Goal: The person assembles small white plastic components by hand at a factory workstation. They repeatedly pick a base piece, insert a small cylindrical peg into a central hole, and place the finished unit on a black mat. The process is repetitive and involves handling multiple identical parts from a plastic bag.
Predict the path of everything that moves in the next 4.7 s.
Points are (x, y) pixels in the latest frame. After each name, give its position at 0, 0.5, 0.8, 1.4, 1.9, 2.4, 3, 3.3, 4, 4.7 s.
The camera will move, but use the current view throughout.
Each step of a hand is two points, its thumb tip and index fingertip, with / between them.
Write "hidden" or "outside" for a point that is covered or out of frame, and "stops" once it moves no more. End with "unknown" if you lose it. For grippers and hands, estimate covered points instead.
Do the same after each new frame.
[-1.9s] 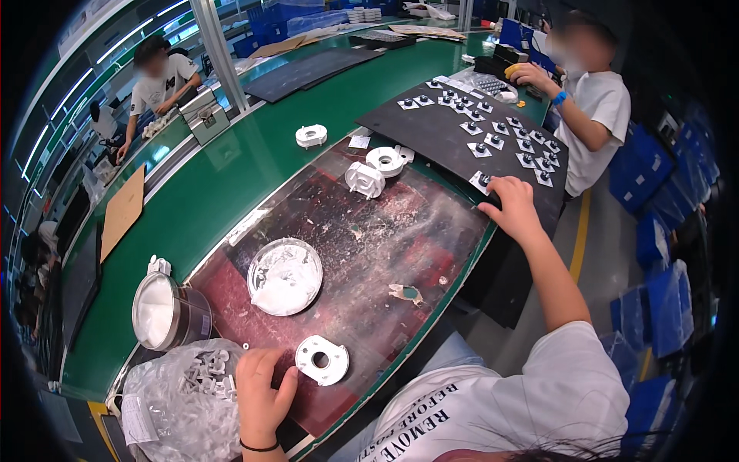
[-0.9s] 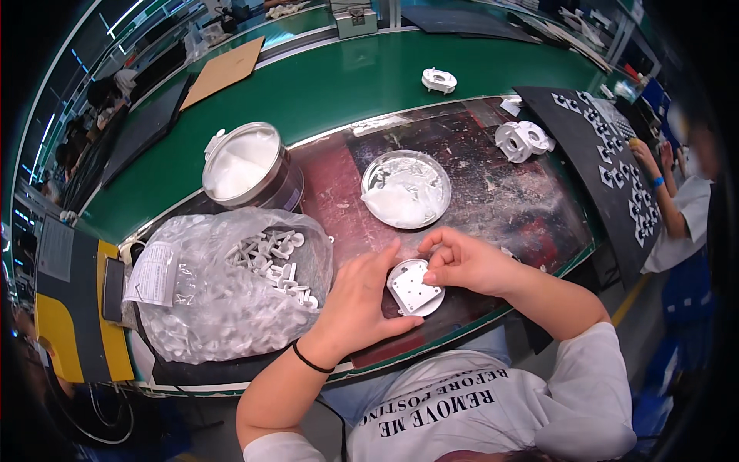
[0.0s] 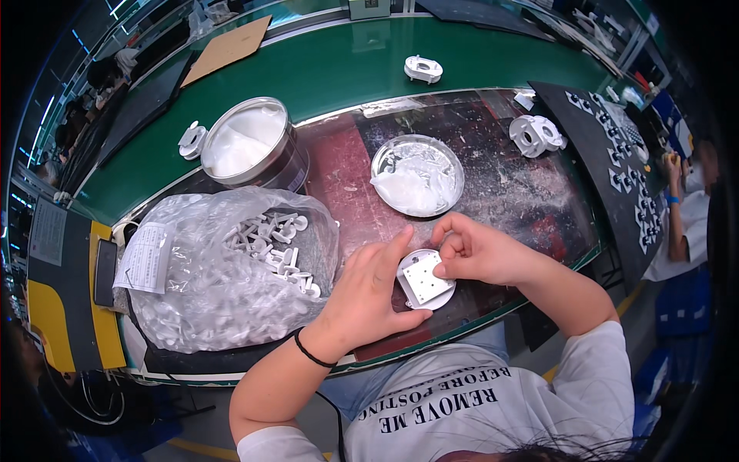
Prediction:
white round plastic base: (426, 281) (427, 281) (428, 280) (434, 279) (439, 277) (439, 278) (439, 273) (444, 271) (452, 265) (452, 265)
square metal plate with black hub: (425, 278) (425, 278) (427, 279) (433, 275) (441, 275) (440, 277) (436, 270) (439, 270) (447, 263) (447, 263)
white round plastic base: (423, 69) (423, 69) (423, 69) (423, 69) (347, 76) (412, 85) (507, 122) stops
left hand: (420, 312)/(411, 226) (419, 313)/(411, 230) (418, 313)/(416, 246) (421, 319)/(415, 270) (430, 316)/(426, 272) (431, 315)/(427, 272) (421, 309)/(419, 263) (424, 312)/(421, 265) (300, 236)/(298, 224) (403, 283)/(400, 275)
right hand: (436, 272)/(432, 244) (435, 274)/(431, 247) (434, 275)/(432, 249) (441, 272)/(442, 252) (366, 104)/(368, 85) (410, 105)/(423, 88) (450, 251)/(464, 238) (448, 270)/(475, 258) (461, 218)/(492, 222) (429, 273)/(417, 260)

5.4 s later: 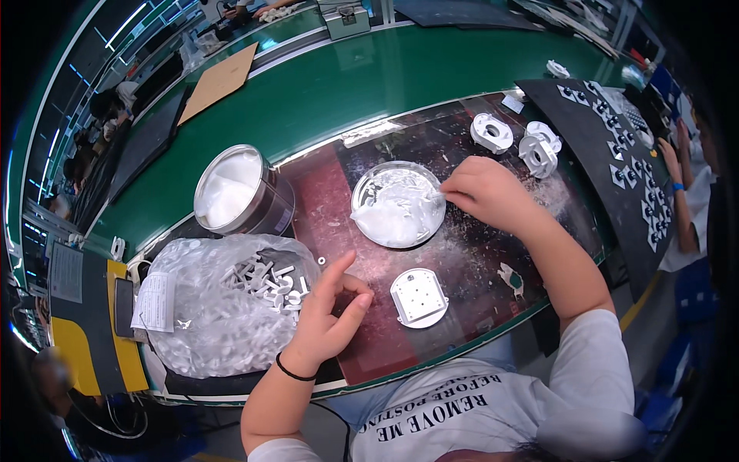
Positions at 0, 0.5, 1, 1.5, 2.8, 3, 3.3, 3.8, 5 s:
white round plastic base: (419, 300) (419, 300) (419, 300) (419, 300) (405, 306) (403, 306) (402, 307) (387, 296) (294, 124)
square metal plate with black hub: (419, 296) (419, 296) (419, 296) (419, 296) (408, 302) (406, 303) (405, 305) (387, 296) (292, 111)
white flat-headed peg: (438, 191) (436, 196) (439, 209) (430, 231) (394, 275) (392, 282) (390, 284) (368, 277) (297, 99)
white round plastic base: (558, 69) (558, 69) (558, 69) (558, 69) (558, 69) (558, 69) (558, 69) (558, 69) (447, 59)
left hand: (364, 299)/(351, 251) (363, 303)/(360, 261) (364, 304)/(368, 268) (366, 303)/(376, 273) (419, 331)/(384, 250) (419, 332)/(384, 250) (419, 333)/(386, 252) (403, 329)/(330, 257) (394, 314)/(385, 260)
right hand: (451, 199)/(447, 189) (450, 202)/(448, 196) (446, 203)/(447, 207) (439, 232)/(422, 232) (426, 277)/(415, 270) (425, 280)/(414, 273) (435, 280)/(418, 266) (416, 280)/(396, 258) (442, 74)/(451, 56)

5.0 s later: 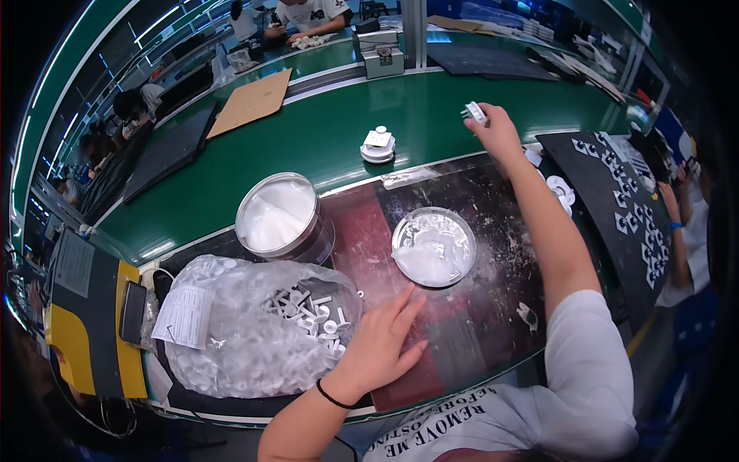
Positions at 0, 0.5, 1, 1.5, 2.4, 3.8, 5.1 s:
white round plastic base: (476, 113) (453, 347) (459, 345) (453, 340) stops
square metal plate with black hub: (622, 223) (622, 223) (622, 223) (614, 218) (451, 344) stops
left hand: (421, 347)/(419, 298) (430, 368)/(441, 315) (423, 364)/(433, 314) (418, 362)/(427, 310) (434, 360)/(439, 350) (447, 365)/(437, 299) (448, 364)/(439, 300)
right hand: (469, 127)/(478, 109) (450, 321)/(440, 317) (495, 315)/(489, 296) (608, 224)/(621, 228) (457, 357)/(475, 328) (473, 351)/(464, 336) (472, 353)/(458, 337)

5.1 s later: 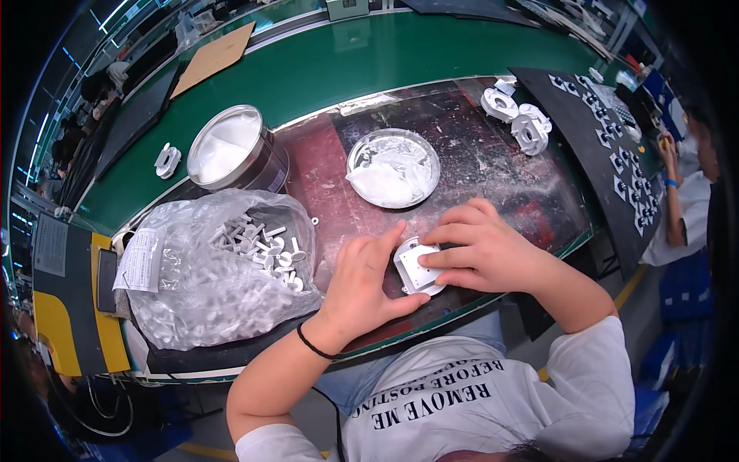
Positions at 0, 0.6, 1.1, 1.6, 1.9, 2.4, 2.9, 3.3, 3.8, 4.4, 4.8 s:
white round plastic base: (420, 268) (422, 269) (422, 267) (421, 271) (419, 270) (424, 270) (424, 273) (420, 271) (428, 283) stops
white flat-headed peg: hidden hidden hidden hidden hidden hidden hidden hidden hidden (371, 274) (415, 202)
left hand: (419, 298)/(403, 221) (420, 298)/(403, 223) (419, 297)/(403, 222) (418, 301)/(397, 224) (416, 301)/(399, 224) (417, 302)/(399, 223) (419, 302)/(402, 225) (417, 303)/(398, 222) (296, 251)/(290, 231) (362, 274)/(363, 263) (382, 281)/(373, 235)
right hand: (445, 284)/(427, 264) (449, 294)/(430, 278) (449, 293)/(429, 280) (446, 289)/(431, 281) (443, 290)/(429, 281) (464, 281)/(453, 268) (464, 288)/(452, 275) (443, 302)/(432, 279) (447, 283)/(442, 256) (397, 255)/(381, 245) (430, 210)/(425, 197)

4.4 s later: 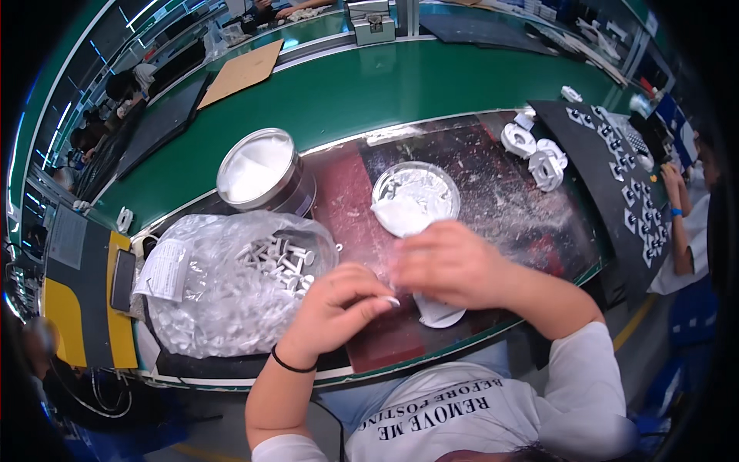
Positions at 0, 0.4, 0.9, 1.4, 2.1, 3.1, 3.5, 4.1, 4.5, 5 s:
white round plastic base: (440, 313) (440, 313) (440, 313) (440, 313) (440, 313) (440, 307) (439, 306) (427, 295) (415, 287) (390, 94)
square metal plate with black hub: (436, 307) (436, 307) (436, 307) (436, 307) (436, 307) (439, 301) (439, 300) (426, 292) (414, 287) (388, 83)
white flat-headed peg: (391, 300) (433, 225) (437, 178) (439, 182) (447, 182) (441, 275) (440, 278) (419, 276) (405, 269) (384, 70)
left hand: (383, 300)/(384, 290) (399, 307)/(395, 263) (394, 305)/(398, 269) (399, 311)/(408, 279) (394, 311)/(398, 263) (433, 337)/(410, 245) (433, 338)/(409, 245) (425, 334)/(386, 239) (417, 326)/(364, 236) (411, 311)/(355, 240)
right hand: (416, 284)/(402, 275) (450, 242)/(445, 230) (461, 204)/(458, 195) (458, 204)/(457, 199) (460, 198)/(456, 204) (446, 284)/(433, 276) (446, 286)/(432, 278) (458, 282)/(436, 263) (437, 272)/(412, 261) (421, 98)/(421, 104)

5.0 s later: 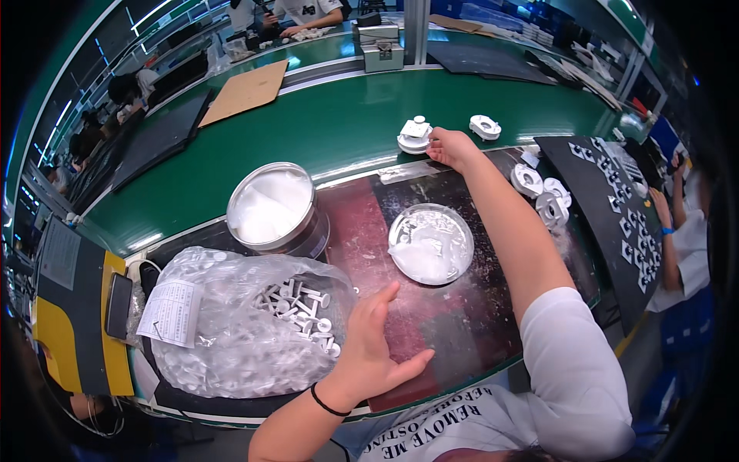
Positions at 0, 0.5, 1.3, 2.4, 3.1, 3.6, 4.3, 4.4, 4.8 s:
white round plastic base: (415, 141) (384, 158) stops
square metal plate with black hub: (415, 129) (384, 146) stops
white flat-headed peg: (419, 120) (390, 137) stops
white round plastic base: (485, 127) (463, 126) (462, 357) (447, 349) (447, 349) (447, 349) (452, 362) stops
square metal plate with black hub: (628, 251) (628, 251) (628, 251) (624, 246) (461, 364) (451, 358) stops
left hand: (426, 354)/(380, 293) (414, 341)/(393, 293) (426, 373)/(440, 323) (426, 382)/(427, 311) (441, 374)/(447, 356) (433, 362)/(425, 352) (447, 388)/(448, 317) stops
right hand: (428, 134)/(427, 140) (466, 138)/(469, 120) (431, 341)/(439, 333) (616, 248)/(626, 255) (471, 367)/(481, 355) (455, 375)/(455, 342) (459, 380)/(465, 351) stops

